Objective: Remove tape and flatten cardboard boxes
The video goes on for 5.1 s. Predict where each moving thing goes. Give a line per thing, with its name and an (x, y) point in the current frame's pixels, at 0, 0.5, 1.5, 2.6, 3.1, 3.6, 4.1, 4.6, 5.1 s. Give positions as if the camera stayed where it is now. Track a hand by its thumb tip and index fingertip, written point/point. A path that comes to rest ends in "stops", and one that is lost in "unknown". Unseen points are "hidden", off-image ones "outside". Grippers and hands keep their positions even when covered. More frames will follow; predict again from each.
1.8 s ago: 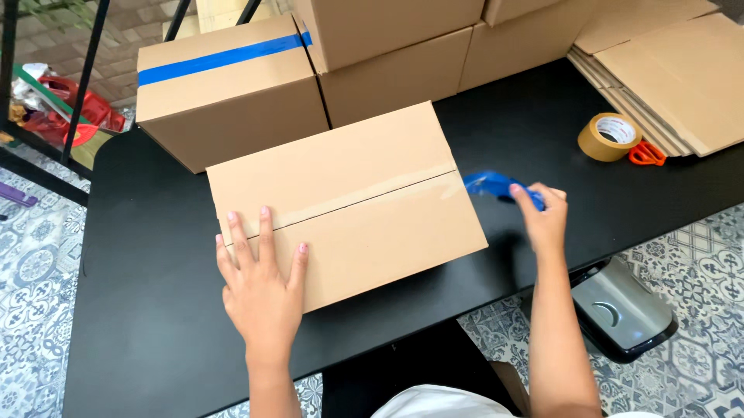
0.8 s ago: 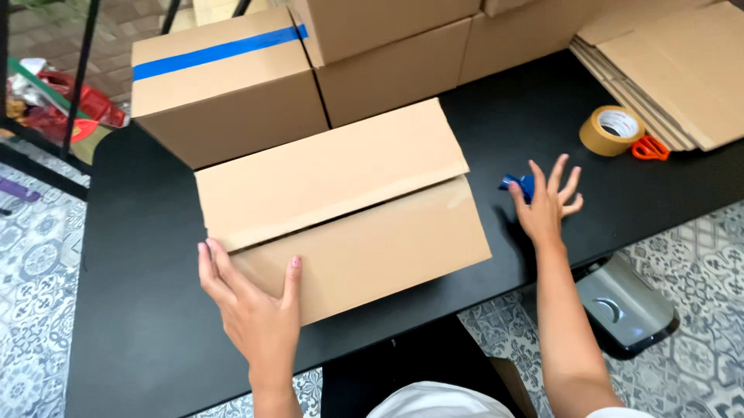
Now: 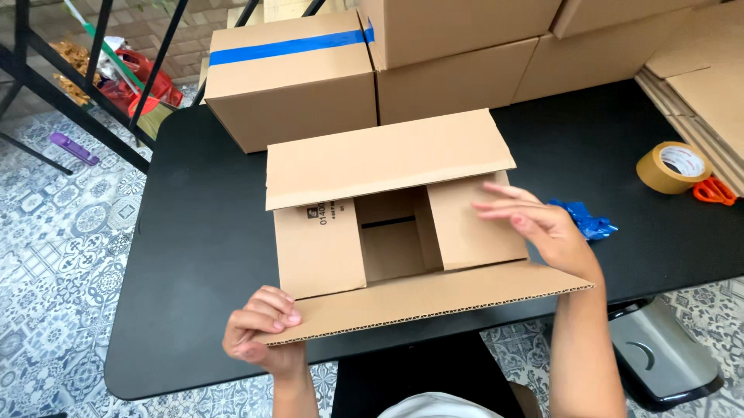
cardboard box: (398, 232) (393, 218) (392, 222) (397, 210) (399, 185) (394, 162) (412, 242) (393, 202) (390, 193)
left hand: (244, 351)/(277, 330) (269, 376)/(292, 354) (373, 275)/(364, 269) (236, 275)/(259, 278) (232, 277)/(243, 235) (257, 291)/(278, 258) (213, 296)/(223, 220) (277, 250)/(267, 179) (326, 232)/(331, 199)
right hand: (517, 216)/(487, 224) (481, 133)/(527, 64) (494, 104)/(491, 87) (618, 159)/(556, 189) (536, 214)/(523, 195) (527, 242)/(512, 223) (589, 200)/(543, 173) (544, 117)/(488, 120) (453, 165)/(428, 168)

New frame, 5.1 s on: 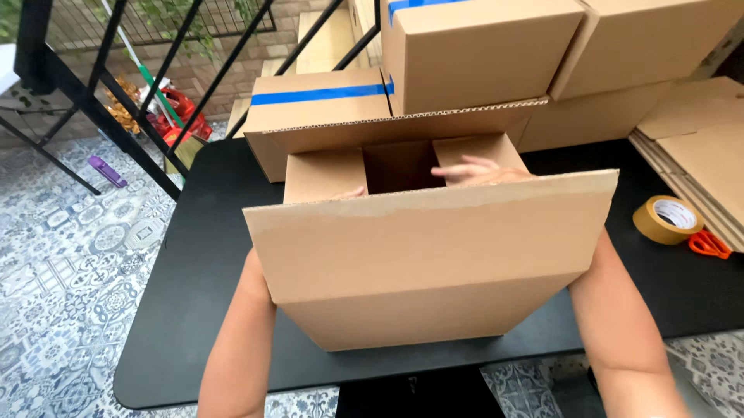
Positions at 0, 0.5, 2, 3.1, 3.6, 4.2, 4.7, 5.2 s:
cardboard box: (421, 232) (429, 226) (438, 204) (455, 217) (448, 261) (364, 242) (502, 252) (719, 296)
left hand: (361, 263)/(366, 234) (376, 259)/(375, 255) (151, 248)/(234, 214) (397, 254)/(424, 234) outside/(310, 372) (208, 282)/(210, 288) (373, 165)/(365, 162) (579, 218)/(544, 211)
right hand: (480, 210)/(455, 212) (483, 229)/(467, 230) (743, 212)/(660, 188) (484, 206)/(514, 174) (532, 166)/(533, 143) (541, 234)/(536, 216) (668, 387)/(684, 380) outside

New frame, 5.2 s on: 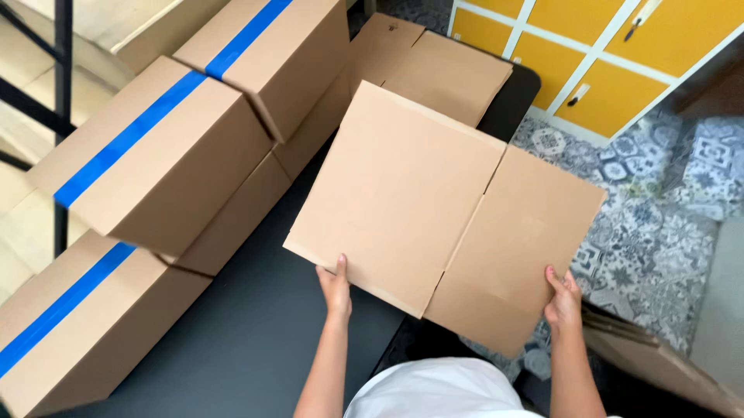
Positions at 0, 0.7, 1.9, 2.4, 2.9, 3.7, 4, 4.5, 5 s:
cardboard box: (442, 215) (459, 116) (426, 91) stops
cardboard box: (157, 157) (157, 157) (157, 157) (157, 157) (157, 157) (173, 146) (174, 146) (186, 190) (232, 220)
left hand: (343, 255)/(323, 254) (402, 126)/(385, 128) (405, 112)/(384, 109) (375, 178)/(369, 178) (336, 226)/(335, 220) (122, 213)/(103, 223) (122, 210)/(119, 221) (170, 277)/(137, 284) (265, 350)/(244, 355)
right hand: (548, 270)/(556, 263) (552, 132)/(560, 127) (483, 106)/(494, 106) (478, 110)/(483, 110) (459, 104)/(479, 88) (212, 102)/(215, 75) (216, 112)/(217, 80) (259, 151)/(255, 112) (340, 120)/(343, 146)

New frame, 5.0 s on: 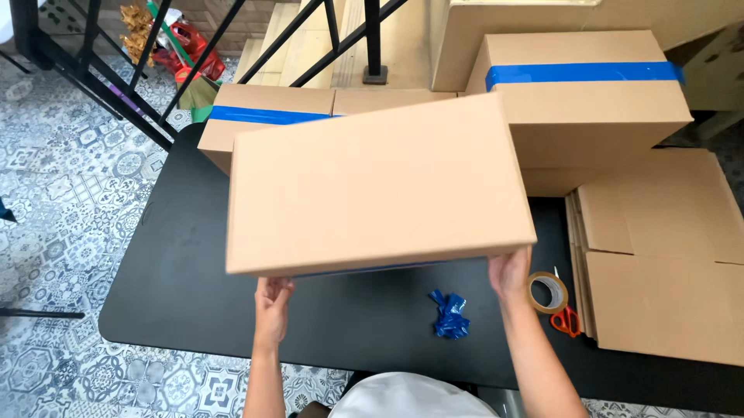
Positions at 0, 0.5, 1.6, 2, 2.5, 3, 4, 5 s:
cardboard box: (378, 186) (379, 249) (378, 258) (374, 251) (367, 252) (367, 254) (414, 266) (364, 279)
blue tape strip: hidden (376, 209) (308, 269) (288, 232) (268, 237) (267, 239) (341, 274) (299, 269)
left hand: (291, 285)/(280, 272) (302, 320)/(303, 310) (309, 285)/(308, 272) (268, 240)/(271, 230) (274, 248)/(266, 247) (255, 241)/(255, 246) (302, 274)/(311, 277) (251, 268)/(256, 271)
right hand: (525, 229)/(500, 248) (500, 241)/(484, 232) (287, 265)/(281, 234) (295, 239)/(306, 216) (290, 243)/(290, 221) (308, 242)/(317, 221) (437, 253)/(450, 235) (407, 280)/(411, 280)

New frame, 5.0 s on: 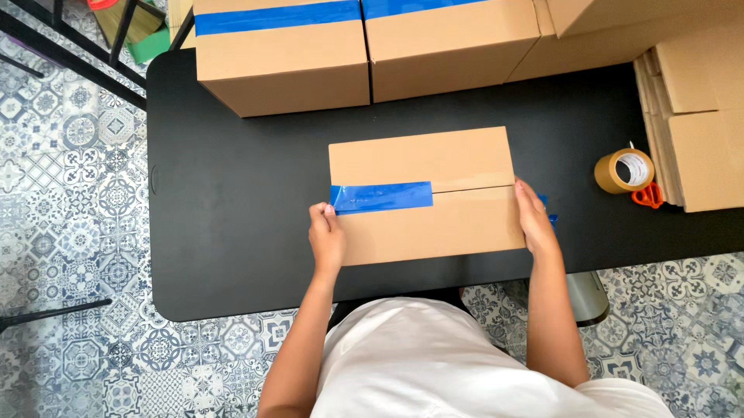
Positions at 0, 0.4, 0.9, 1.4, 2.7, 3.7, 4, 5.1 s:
cardboard box: (425, 195) (437, 195) (436, 194) (435, 196) (434, 196) (437, 161) (449, 169) (560, 176)
blue tape strip: (381, 197) (391, 199) (315, 208) (380, 202) (335, 215) (487, 215) (514, 222) (539, 212)
left hand: (326, 209)/(330, 211) (336, 209)/(338, 211) (233, 227)/(239, 225) (395, 215)/(380, 181) (318, 211)/(327, 209) (479, 193)/(484, 199) (496, 208)/(499, 208) (619, 232)/(609, 208)
right hand: (513, 183)/(507, 183) (466, 191)/(486, 162) (463, 190)/(484, 160) (463, 191)/(485, 162) (492, 192)/(520, 175) (493, 220)/(487, 213) (528, 222)/(519, 213) (541, 211)/(545, 209)

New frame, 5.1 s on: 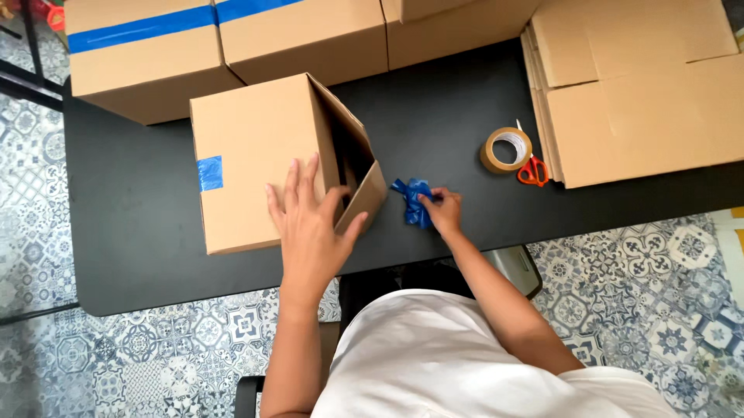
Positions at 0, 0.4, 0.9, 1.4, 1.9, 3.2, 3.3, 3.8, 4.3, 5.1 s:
cardboard box: (279, 163) (263, 170) (257, 167) (222, 181) (282, 209) (264, 213) (265, 212) (270, 207) (279, 202) (275, 201)
left hand: (365, 212)/(346, 189) (313, 215)/(290, 196) (192, 229)/(173, 210) (205, 247)/(157, 183) (304, 267)/(308, 233) (315, 241)/(320, 238) (316, 240)/(321, 238) (319, 239)/(324, 235) stops
right hand: (423, 194)/(431, 191) (432, 189)/(438, 184) (353, 162)/(386, 125) (323, 167)/(319, 164) (394, 208)/(385, 203) (357, 192)/(358, 186) (357, 192)/(358, 187) (354, 188)/(357, 182) stops

